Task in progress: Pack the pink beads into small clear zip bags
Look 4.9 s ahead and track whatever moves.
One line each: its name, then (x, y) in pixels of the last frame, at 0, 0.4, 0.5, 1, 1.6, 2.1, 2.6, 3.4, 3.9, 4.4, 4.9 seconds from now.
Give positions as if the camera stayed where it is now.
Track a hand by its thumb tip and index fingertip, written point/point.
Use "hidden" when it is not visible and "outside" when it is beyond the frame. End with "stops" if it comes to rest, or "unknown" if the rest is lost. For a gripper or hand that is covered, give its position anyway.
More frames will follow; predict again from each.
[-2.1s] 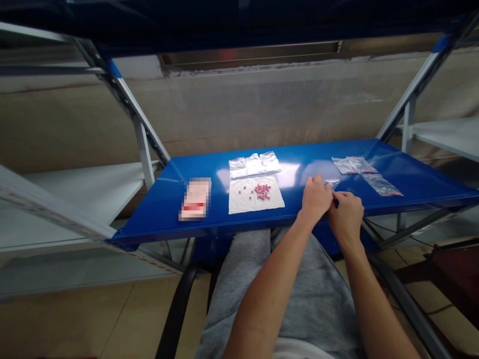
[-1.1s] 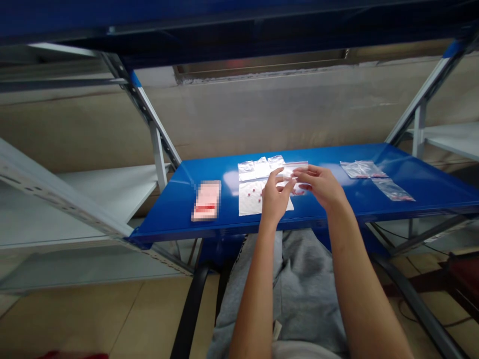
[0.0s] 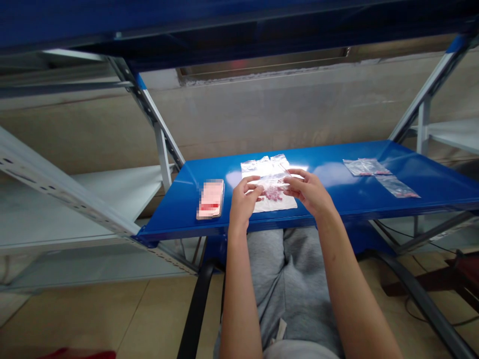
small clear zip bag: (272, 186) (269, 188) (269, 188) (269, 187) (274, 178) (273, 177) (269, 180) (278, 176) (276, 180) (277, 182) (279, 187)
left hand: (263, 188)/(261, 178) (257, 188)/(253, 183) (255, 188)/(253, 182) (258, 189)/(251, 179) (279, 185)/(278, 178) (273, 185)/(277, 178) (270, 185)/(273, 185) (276, 179)/(280, 181) (267, 180)/(275, 177) (272, 185)/(284, 180) (274, 183)/(280, 180)
right hand: (283, 177)/(285, 174) (279, 181)/(282, 182) (278, 182)/(282, 182) (280, 180)/(285, 183) (279, 174)/(283, 179) (272, 178)/(279, 181) (268, 182)/(272, 188) (274, 178)/(283, 183) (284, 181)/(289, 188) (278, 183)/(284, 190) (286, 175)/(284, 178)

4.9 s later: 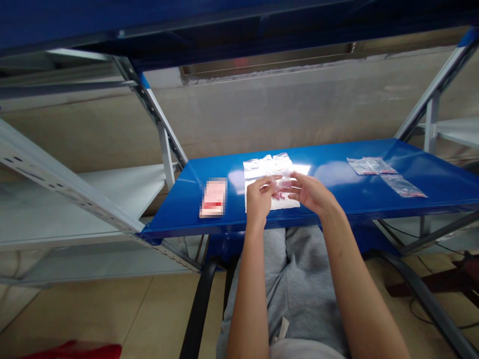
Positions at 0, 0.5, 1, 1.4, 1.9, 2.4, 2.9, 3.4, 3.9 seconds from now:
small clear zip bag: (282, 185) (284, 183) (289, 172) (289, 173) (290, 174) (291, 174) (296, 173) stops
left hand: (277, 182)/(283, 178) (274, 185)/(278, 175) (276, 172)/(273, 164) (277, 174)/(274, 164) (278, 176)/(277, 166) (274, 174)/(274, 166) (237, 204)/(246, 191) (235, 196)/(245, 187) (240, 189)/(247, 186)
right hand: (289, 173)/(287, 177) (291, 178)/(296, 178) (295, 169)/(298, 168) (297, 168)/(297, 168) (295, 170)/(298, 168) (297, 171)/(298, 169) (297, 174)/(300, 172) (298, 177)/(299, 173) (300, 177)/(301, 171)

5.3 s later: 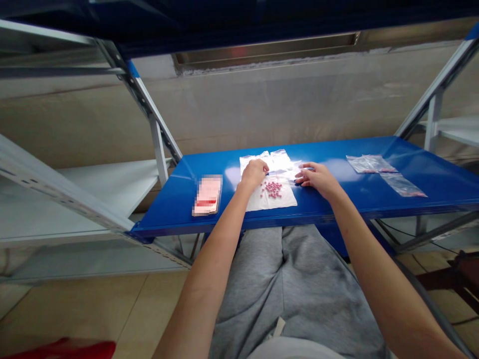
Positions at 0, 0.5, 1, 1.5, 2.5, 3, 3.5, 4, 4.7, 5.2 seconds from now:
small clear zip bag: (288, 173) (289, 174) (288, 171) (287, 168) (288, 169) (290, 169) (288, 170) (295, 171) (290, 182) (281, 174)
left hand: (264, 172)/(269, 171) (267, 177)/(269, 177) (266, 178)/(271, 178) (272, 169)/(269, 158) (275, 174)/(273, 169) (277, 175)/(274, 170) (275, 175)/(274, 171) (281, 165)/(280, 168) (280, 171)/(280, 167) (277, 184)/(276, 177)
right hand: (302, 173)/(299, 169) (299, 174)/(299, 168) (299, 170)/(297, 164) (294, 166)/(294, 162) (299, 162)/(298, 166) (300, 161)/(298, 165) (299, 163)/(298, 166) (305, 169)/(308, 168) (291, 178)/(290, 171) (286, 167)/(289, 161)

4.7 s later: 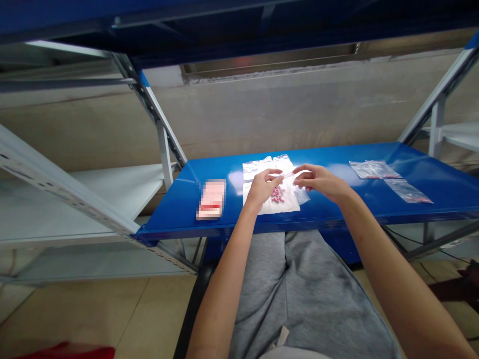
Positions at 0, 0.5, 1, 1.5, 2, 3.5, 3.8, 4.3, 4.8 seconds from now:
small clear zip bag: (293, 187) (285, 179) (258, 165) (254, 167) stops
small clear zip bag: (364, 170) (364, 170) (364, 170) (364, 170) (364, 170) (299, 157) (273, 188) (277, 189) (276, 190)
left hand: (283, 176)/(284, 172) (280, 188)/(279, 182) (253, 173)/(251, 169) (248, 172)/(244, 167) (268, 163)/(271, 160) (292, 169)/(285, 149) (267, 194)/(271, 179) (270, 194)/(268, 187) (262, 182)/(262, 185)
right hand: (294, 183)/(293, 176) (290, 172)/(292, 166) (267, 168)/(264, 162) (264, 168)/(260, 164) (316, 176)/(313, 176) (304, 161)/(298, 158) (269, 174)/(269, 174) (286, 182)/(291, 182) (289, 189)/(293, 192)

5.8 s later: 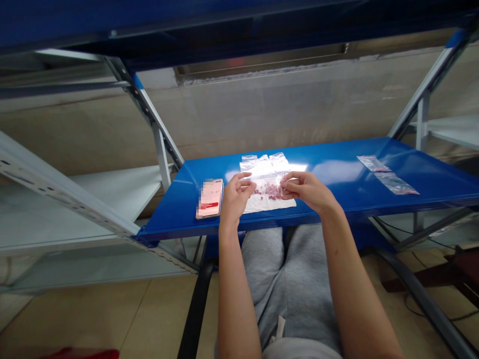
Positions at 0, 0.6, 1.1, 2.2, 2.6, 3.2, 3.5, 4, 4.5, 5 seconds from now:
small clear zip bag: (268, 185) (274, 174) (277, 174) (273, 178) (277, 174) stops
left hand: (256, 184)/(252, 175) (271, 177)/(270, 166) (277, 179)/(280, 171) (270, 179)/(275, 172) (274, 179)/(276, 173) (272, 178)/(279, 176) (282, 179)/(284, 168) (278, 175)/(278, 172) (278, 179)/(285, 177) (267, 176)/(278, 176)
right hand: (278, 183)/(283, 186) (277, 174)/(279, 178) (278, 176)/(277, 182) (276, 180)/(277, 185) (282, 178)/(282, 183) (281, 180)/(281, 184) (276, 173)/(284, 181) (276, 170)/(287, 182) (278, 170)/(291, 183) (277, 176)/(288, 186)

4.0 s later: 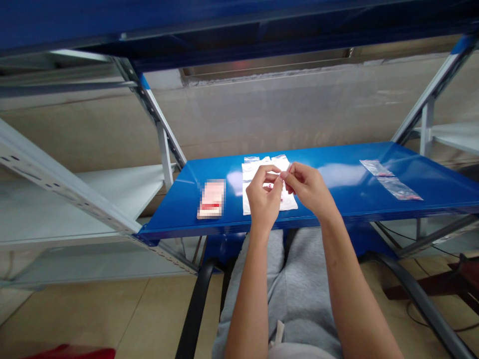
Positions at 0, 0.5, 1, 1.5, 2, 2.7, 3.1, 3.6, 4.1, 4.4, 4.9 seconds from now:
left hand: (280, 177)/(281, 174) (281, 180)/(288, 179) (270, 178)/(280, 177) (274, 182)/(287, 175) (275, 183)/(286, 177) (275, 181)/(281, 176) (277, 173)/(274, 175) (278, 176)/(278, 170) (275, 179)/(274, 172) (274, 181)/(273, 173) (270, 180)/(271, 174)
right hand: (279, 172)/(290, 184) (281, 172)/(293, 184) (280, 177)/(290, 188) (286, 176)/(283, 168) (283, 175)/(279, 170) (290, 176)/(291, 177) (295, 174)/(299, 174) (294, 169)/(296, 167) (290, 169)/(290, 166) stops

